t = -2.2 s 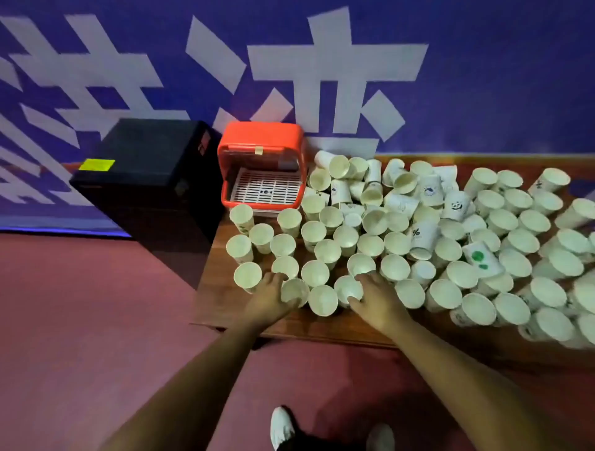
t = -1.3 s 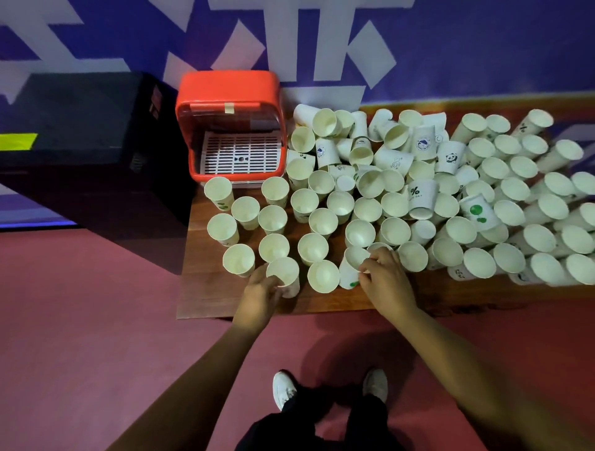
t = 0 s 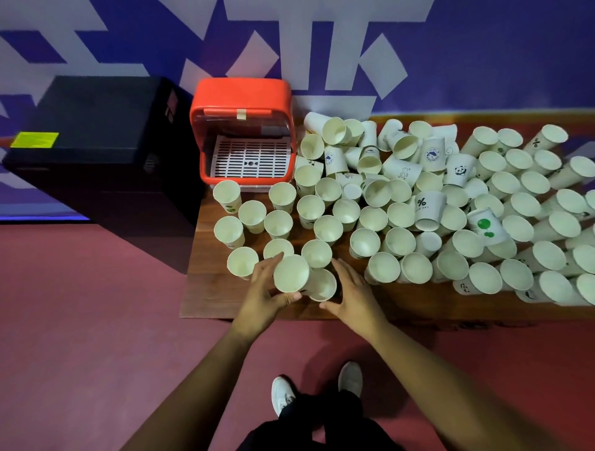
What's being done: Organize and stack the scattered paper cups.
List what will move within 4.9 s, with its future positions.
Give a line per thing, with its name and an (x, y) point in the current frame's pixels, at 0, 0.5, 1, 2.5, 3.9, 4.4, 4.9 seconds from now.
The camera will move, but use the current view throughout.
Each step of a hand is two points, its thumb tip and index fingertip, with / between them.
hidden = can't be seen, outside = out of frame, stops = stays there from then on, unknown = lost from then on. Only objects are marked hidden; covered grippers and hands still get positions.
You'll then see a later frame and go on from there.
white paper cup: (291, 274) (327, 279) (335, 286) hidden hidden hidden hidden
white paper cup: (383, 268) (388, 264) (390, 268) (336, 290) hidden hidden hidden
white paper cup: (243, 262) (243, 262) (243, 262) (250, 259) (333, 286) hidden hidden
white paper cup: (316, 254) (316, 254) (316, 254) (323, 251) (357, 259) (333, 280) (334, 283)
white paper cup: (278, 250) (278, 250) (278, 250) (278, 250) (278, 250) (284, 247) (291, 245)
left hand: (300, 295)/(282, 255) (340, 298)/(319, 263) (344, 308)/(329, 267) (263, 273)/(241, 252) (316, 286)/(302, 256) (301, 262)/(276, 235) (305, 259)/(283, 232)
right hand: (320, 305)/(334, 261) (390, 285)/(393, 273) (398, 282)/(399, 280) (341, 262)/(338, 242) (354, 274)/(369, 233) (329, 304)/(337, 262) (366, 257)/(376, 245)

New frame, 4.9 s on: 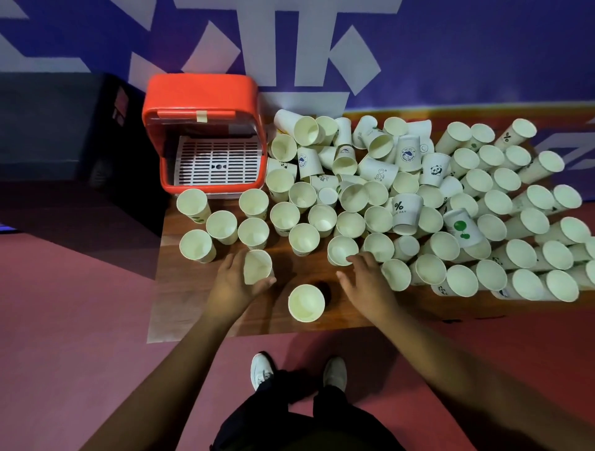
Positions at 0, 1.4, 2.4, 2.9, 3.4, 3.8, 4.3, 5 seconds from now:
white paper cup: (258, 267) (303, 290) hidden hidden hidden hidden hidden hidden
white paper cup with green print: (342, 251) (325, 275) (305, 288) (305, 288) hidden hidden hidden hidden
white paper cup: (197, 246) (197, 246) (198, 244) (197, 256) (286, 276) (304, 287) hidden hidden
white paper cup with panda print: (304, 239) (304, 239) (303, 240) (298, 244) (335, 233) (341, 252) (309, 288) (304, 288)
left hand: (273, 281)/(250, 250) (272, 284)/(262, 270) (214, 250)/(189, 231) (209, 263)/(188, 242) (300, 290)/(286, 262) (314, 312)/(299, 265) (260, 265)/(241, 240) (254, 253)/(255, 251)
right hand: (339, 274)/(349, 260) (320, 289)/(325, 263) (312, 257)/(313, 238) (309, 256)/(310, 252) (340, 242)/(346, 244) (338, 266)/(346, 254) (303, 310)/(314, 264) (308, 238)/(314, 226)

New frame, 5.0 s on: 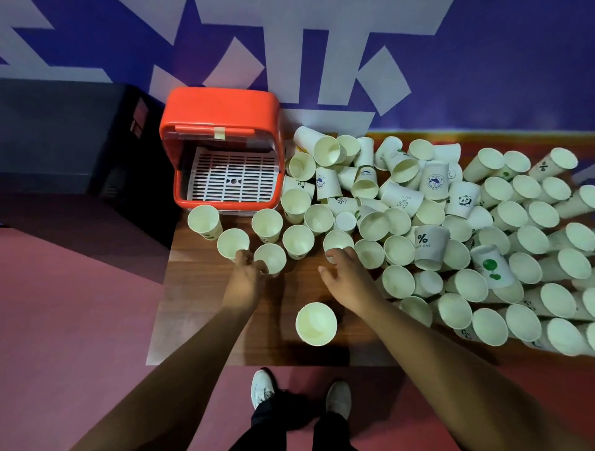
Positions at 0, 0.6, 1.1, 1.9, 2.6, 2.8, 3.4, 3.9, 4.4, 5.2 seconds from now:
stack of white paper cups: (316, 324) (316, 324) (316, 324) (316, 324) (316, 324) (316, 324) (316, 324) (316, 324) (312, 328) (334, 322)
white paper cup with green print: (270, 259) (258, 268) (299, 293) (310, 331) hidden hidden hidden hidden hidden hidden
white paper cup with dark logo: (297, 242) (295, 248) (336, 242) (329, 313) (315, 321) (315, 321) (315, 321) hidden hidden hidden
white paper cup: (233, 244) (233, 244) (233, 244) (233, 244) (232, 246) (244, 249) (283, 285) (315, 309) (312, 326) hidden
white paper cup with blue logo: (337, 243) (337, 243) (337, 243) (337, 243) (337, 243) (337, 244) (333, 245) (332, 246) (354, 263) (342, 284)
left hand: (261, 278)/(263, 276) (261, 271)/(241, 245) (306, 305)/(303, 272) (277, 322)/(275, 294) (238, 266)/(233, 260) (244, 265)/(240, 263) (285, 295)/(270, 254) (322, 333)/(311, 288) (316, 355)/(309, 303) (346, 332)/(334, 296)
right hand: (320, 268)/(326, 255) (310, 254)/(306, 250) (336, 253)/(344, 253) (318, 334)/(329, 279) (335, 271)/(345, 260) (339, 257)/(344, 243) (339, 263)/(341, 266) (344, 260)/(341, 256) (361, 271)/(369, 277) (364, 290)/(370, 273)

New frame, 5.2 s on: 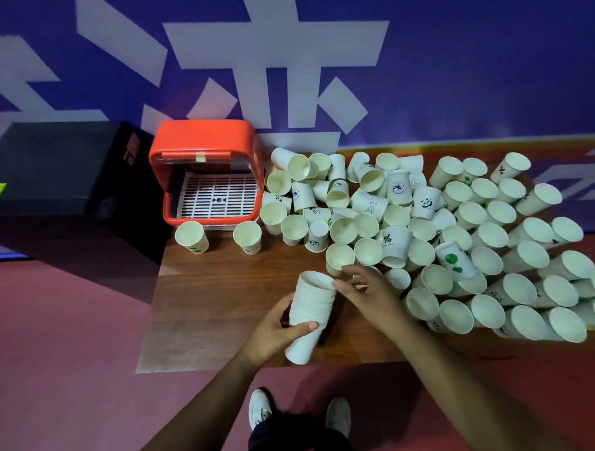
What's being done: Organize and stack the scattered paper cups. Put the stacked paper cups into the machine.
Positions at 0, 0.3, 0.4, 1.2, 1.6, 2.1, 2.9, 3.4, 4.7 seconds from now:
stack of white paper cups: (309, 317) (307, 320) (308, 322) (315, 299) (258, 284) (180, 189) (191, 186) (195, 195) (191, 180)
white paper cup with black print: hidden (365, 276) (368, 278) (332, 274) (263, 244) hidden hidden hidden hidden
left hand: (318, 325)/(309, 294) (316, 327)/(305, 300) (317, 329)/(306, 304) (327, 326)/(308, 286) (270, 295)/(255, 261) (178, 209)/(172, 180) (183, 190)/(181, 175) (177, 200)/(181, 183) (176, 188)/(179, 172)
right hand: (334, 285)/(341, 270) (358, 288)/(369, 285) (362, 293)/(369, 288) (338, 264)/(333, 266) (260, 256)/(262, 237) (191, 185)/(192, 173) (191, 194)/(194, 175) (196, 204)/(200, 184) (191, 186)/(197, 184)

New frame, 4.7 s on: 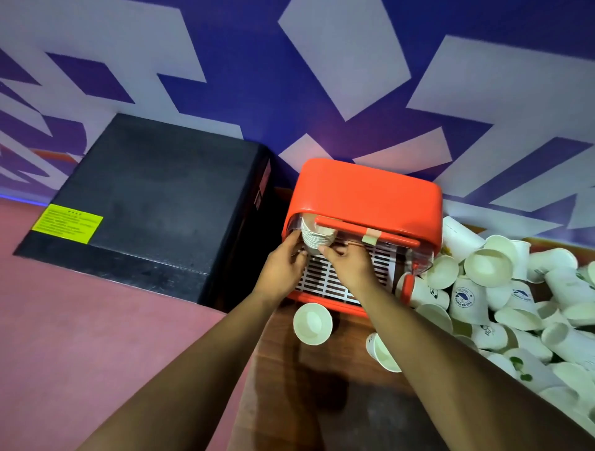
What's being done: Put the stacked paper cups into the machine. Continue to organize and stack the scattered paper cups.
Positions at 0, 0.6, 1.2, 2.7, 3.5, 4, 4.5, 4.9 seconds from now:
white paper cup with green print: (312, 324) (312, 324) (312, 331) (442, 439) hidden hidden hidden hidden
white paper cup with panda print: (383, 352) (383, 352) (383, 352) (388, 340) (426, 407) outside outside outside
white paper cup: (506, 406) (506, 406) (506, 406) (480, 396) (413, 422) hidden hidden hidden
white paper cup: (558, 420) (558, 420) (558, 420) (558, 420) (558, 420) (541, 420) (573, 449) outside
left hand: (305, 254)/(313, 231) (286, 281)/(294, 271) (314, 357)/(307, 314) (412, 370)/(389, 327) (452, 444)/(422, 380) outside/(447, 423) (500, 448)/(463, 387) (437, 380)/(435, 365)
right hand: (319, 247)/(323, 242) (342, 284)/(340, 270) (336, 352)/(326, 329) outside outside/(444, 413) outside outside outside

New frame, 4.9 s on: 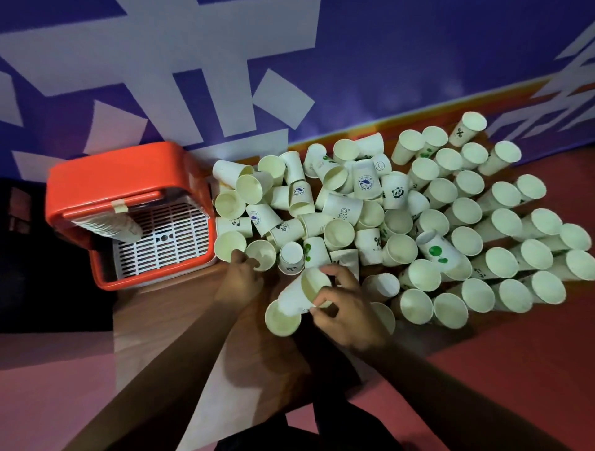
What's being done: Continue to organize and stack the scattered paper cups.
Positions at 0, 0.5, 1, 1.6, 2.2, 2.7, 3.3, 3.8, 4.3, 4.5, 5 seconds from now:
white paper cup: (304, 291) (289, 319) (277, 327) hidden hidden hidden hidden hidden hidden hidden hidden
white paper cup with green print: (260, 255) (265, 262) (257, 290) (280, 323) (277, 310) hidden hidden hidden hidden hidden hidden
white paper cup with percent sign: (345, 263) (345, 263) (345, 263) (333, 262) (308, 272) (276, 296) (277, 313) (267, 320) hidden hidden hidden
white paper cup: (230, 246) (230, 246) (230, 246) (230, 246) (230, 250) (238, 250) (236, 267) (242, 280) (267, 314) (275, 321) (290, 312)
white paper cup with green dots: (316, 252) (316, 252) (316, 252) (316, 252) (316, 252) (316, 252) (316, 252) (316, 252) (301, 268) (302, 267) (310, 274)
left hand: (255, 281)/(254, 272) (255, 278)/(257, 271) (256, 307)/(254, 292) (279, 347)/(278, 303) (245, 269)/(232, 249) (237, 262)/(235, 262) (239, 279)/(226, 261) (246, 290)/(228, 266) (277, 337)/(266, 291) (280, 346)/(275, 299) (294, 337)/(271, 280)
right hand: (314, 310)/(318, 309) (290, 336)/(286, 314) (334, 284)/(351, 264) (337, 276)/(346, 239) (308, 288)/(325, 249) (290, 314)/(289, 292) (294, 330)/(291, 319) (269, 346)/(272, 289) (307, 269)/(326, 262) (303, 269)/(323, 264) (310, 281)/(331, 258)

